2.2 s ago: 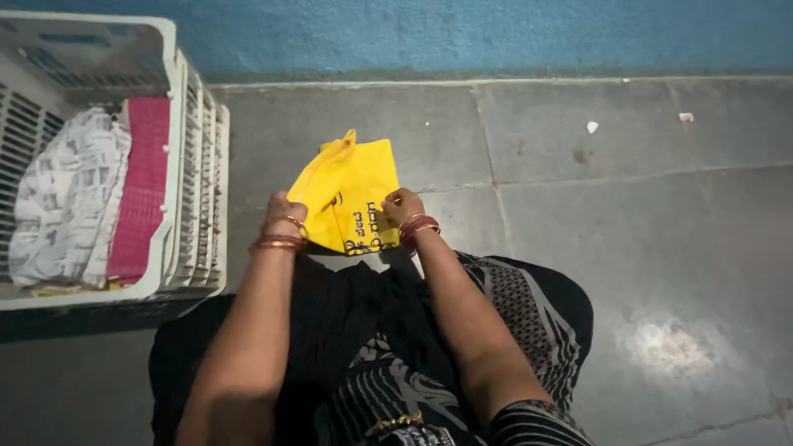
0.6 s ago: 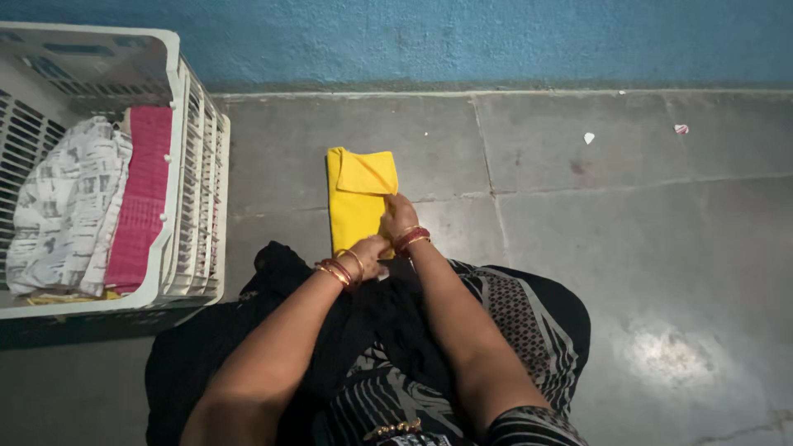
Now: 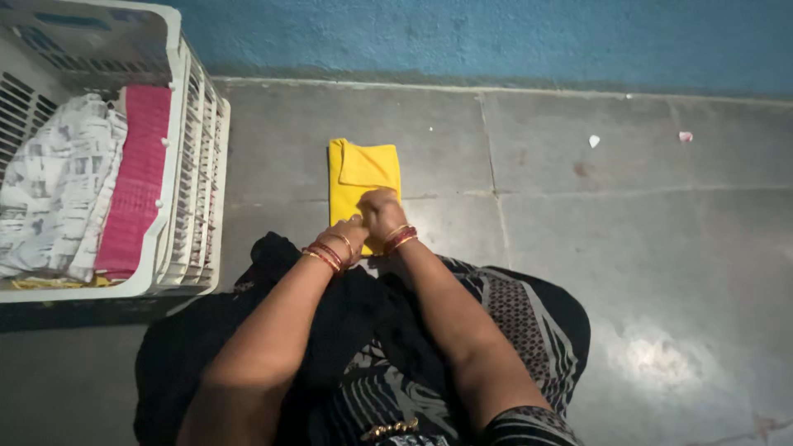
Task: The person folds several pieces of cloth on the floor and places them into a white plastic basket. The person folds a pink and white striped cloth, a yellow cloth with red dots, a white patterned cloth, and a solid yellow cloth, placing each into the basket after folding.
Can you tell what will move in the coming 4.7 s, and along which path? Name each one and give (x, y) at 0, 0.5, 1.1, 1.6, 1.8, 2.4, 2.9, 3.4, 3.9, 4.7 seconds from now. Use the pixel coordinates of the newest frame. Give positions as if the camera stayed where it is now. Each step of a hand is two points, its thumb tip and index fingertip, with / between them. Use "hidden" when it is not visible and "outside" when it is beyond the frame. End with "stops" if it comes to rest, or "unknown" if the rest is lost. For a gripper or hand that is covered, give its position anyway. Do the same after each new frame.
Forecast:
yellow cloth with black lettering: (364, 197) (364, 199) (366, 200) (370, 196) (401, 169) (508, 168) (524, 158) (544, 164) (543, 160) (543, 167)
left hand: (353, 248)/(363, 238) (355, 265)/(375, 235) (345, 229)/(344, 221) (349, 245)/(346, 218) (351, 251)/(347, 229) (353, 254)/(350, 228) (357, 254)/(352, 231) (357, 255)/(353, 229) (353, 254)/(349, 232) (362, 258)/(359, 236)
right hand: (370, 207)/(361, 203) (383, 184)/(387, 159) (383, 220)/(410, 214) (386, 212)/(402, 207) (434, 178)/(439, 175) (474, 184)/(493, 165) (493, 183)/(494, 167) (513, 189)/(515, 171) (508, 189)/(516, 173) (368, 272)/(352, 250)

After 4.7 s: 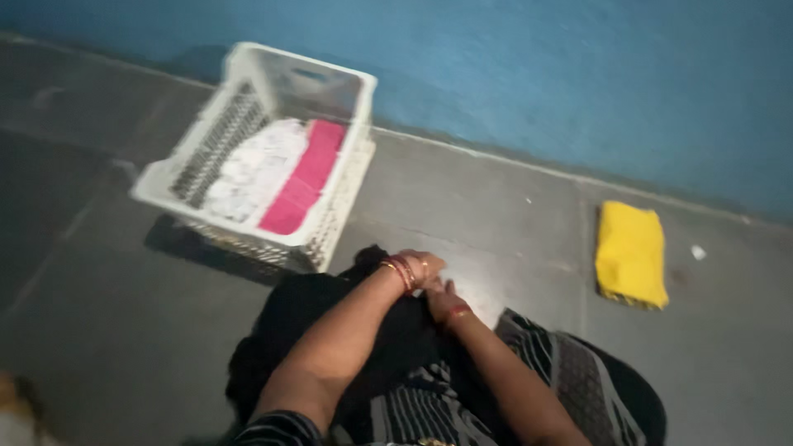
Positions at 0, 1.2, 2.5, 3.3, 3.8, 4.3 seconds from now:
white patterned cloth: (256, 173) (249, 171) (454, 230) (474, 242) (473, 242) (447, 243)
left hand: (438, 291)/(439, 273) (260, 216)/(257, 203) (465, 278)/(465, 260) (458, 304)/(456, 283) (465, 249)/(455, 254) (400, 250)/(400, 241)
right hand: (436, 310)/(426, 287) (433, 301)/(417, 264) (466, 239)/(454, 236) (474, 266)/(492, 267) (460, 258)/(458, 239) (452, 268)/(445, 253)

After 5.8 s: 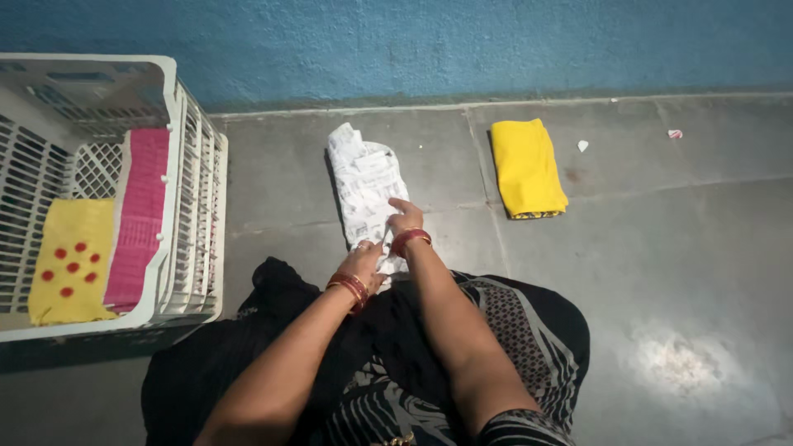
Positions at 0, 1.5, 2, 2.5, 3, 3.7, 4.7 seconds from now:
white patterned cloth: (369, 198) (376, 199) (391, 201) (392, 205) (393, 204) (363, 213) (367, 207)
left hand: (382, 273)/(384, 244) (380, 268)/(395, 261) (378, 275)/(400, 267) (374, 265)/(389, 245) (371, 254)/(377, 239) (311, 195)/(293, 186) (365, 240)/(346, 235)
right hand: (391, 219)/(391, 199) (396, 200)/(395, 185) (410, 208)/(412, 196) (411, 200)/(426, 190) (409, 215)/(431, 208) (379, 206)/(377, 200) (454, 199)/(456, 188)

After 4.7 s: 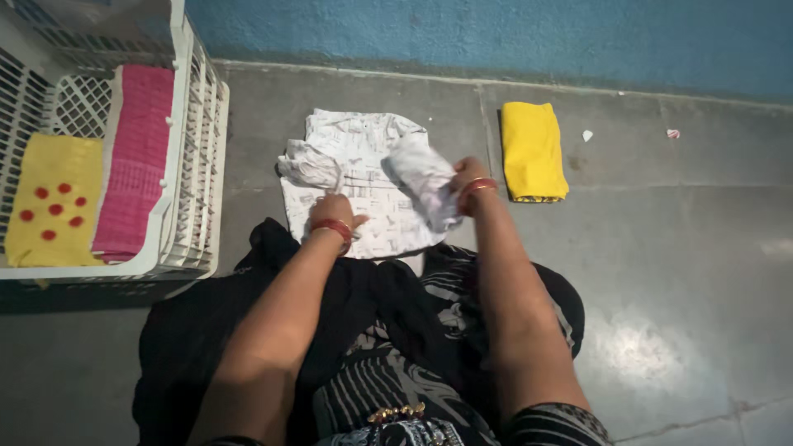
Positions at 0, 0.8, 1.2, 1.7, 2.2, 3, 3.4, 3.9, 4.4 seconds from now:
white patterned cloth: (365, 185) (356, 196) (374, 205) (375, 204) (378, 204) (377, 204) (356, 205) (372, 210) (351, 217)
left hand: (362, 219)/(342, 213) (293, 177)/(288, 156) (342, 209)/(347, 189) (361, 200)/(365, 193) (353, 182)/(348, 164) (339, 133)/(336, 138) (236, 159)/(229, 153) (259, 230)/(238, 237) (229, 229)/(211, 226)
right hand: (454, 185)/(458, 173) (461, 211)/(468, 185) (523, 192)/(532, 187) (477, 194)/(481, 173) (495, 192)/(494, 182) (488, 193)/(486, 185) (491, 197)/(492, 191) (534, 202)/(539, 202) (504, 221)/(516, 204)

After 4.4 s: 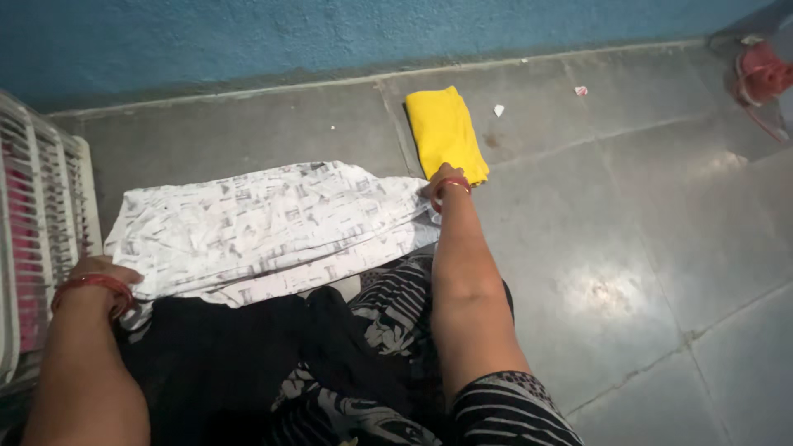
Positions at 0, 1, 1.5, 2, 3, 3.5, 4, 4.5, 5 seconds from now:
white patterned cloth: (273, 234) (270, 225) (280, 236) (297, 218) (292, 202) (302, 206) (299, 198) (280, 195) (282, 204)
left hand: (135, 280)/(114, 281) (138, 278)/(117, 279) (138, 292)/(124, 301) (128, 283)/(113, 285) (123, 223)/(120, 197) (153, 235)/(125, 204) (130, 210)/(110, 197) (172, 238)/(196, 190) (180, 262)/(209, 219)
right hand: (435, 202)/(444, 182) (457, 186)/(457, 188) (464, 198)/(466, 194) (466, 196)/(474, 189) (444, 196)/(461, 197) (448, 198)/(461, 197) (453, 202)/(460, 198) (459, 206)/(459, 200) (475, 198)/(465, 189)

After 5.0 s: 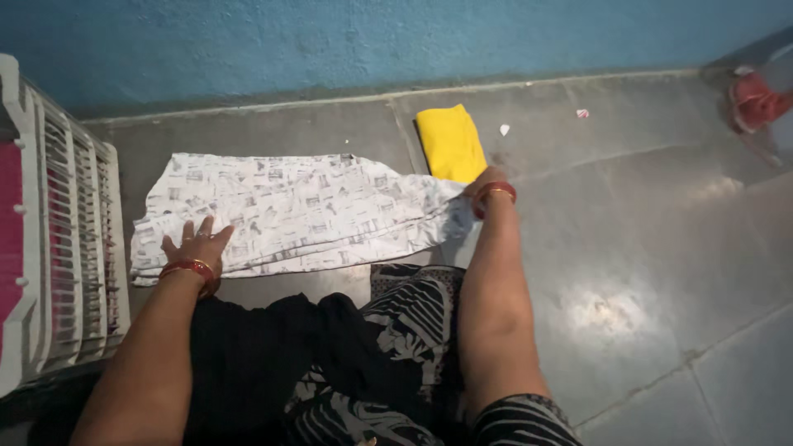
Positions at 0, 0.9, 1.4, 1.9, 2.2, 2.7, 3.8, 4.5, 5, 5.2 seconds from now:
white patterned cloth: (301, 216) (280, 202) (300, 201) (280, 205) (280, 207) (289, 207) (295, 221) (287, 227) (303, 200) (338, 184)
left hand: (203, 268)/(232, 227) (318, 275)/(336, 258) (322, 276)/(337, 263) (320, 275)/(334, 260) (307, 253)/(325, 225) (313, 250)/(325, 219) (273, 230)/(253, 218) (261, 244)/(237, 237) (279, 236)/(262, 228) (279, 235)/(269, 229)
right hand: (488, 215)/(477, 206) (398, 212)/(416, 212) (436, 203)/(433, 196) (319, 209)/(333, 191) (318, 207)/(323, 193) (363, 212)/(387, 208) (317, 198)/(316, 192) (309, 234)/(325, 236) (335, 211)/(352, 192) (364, 194)/(393, 160)

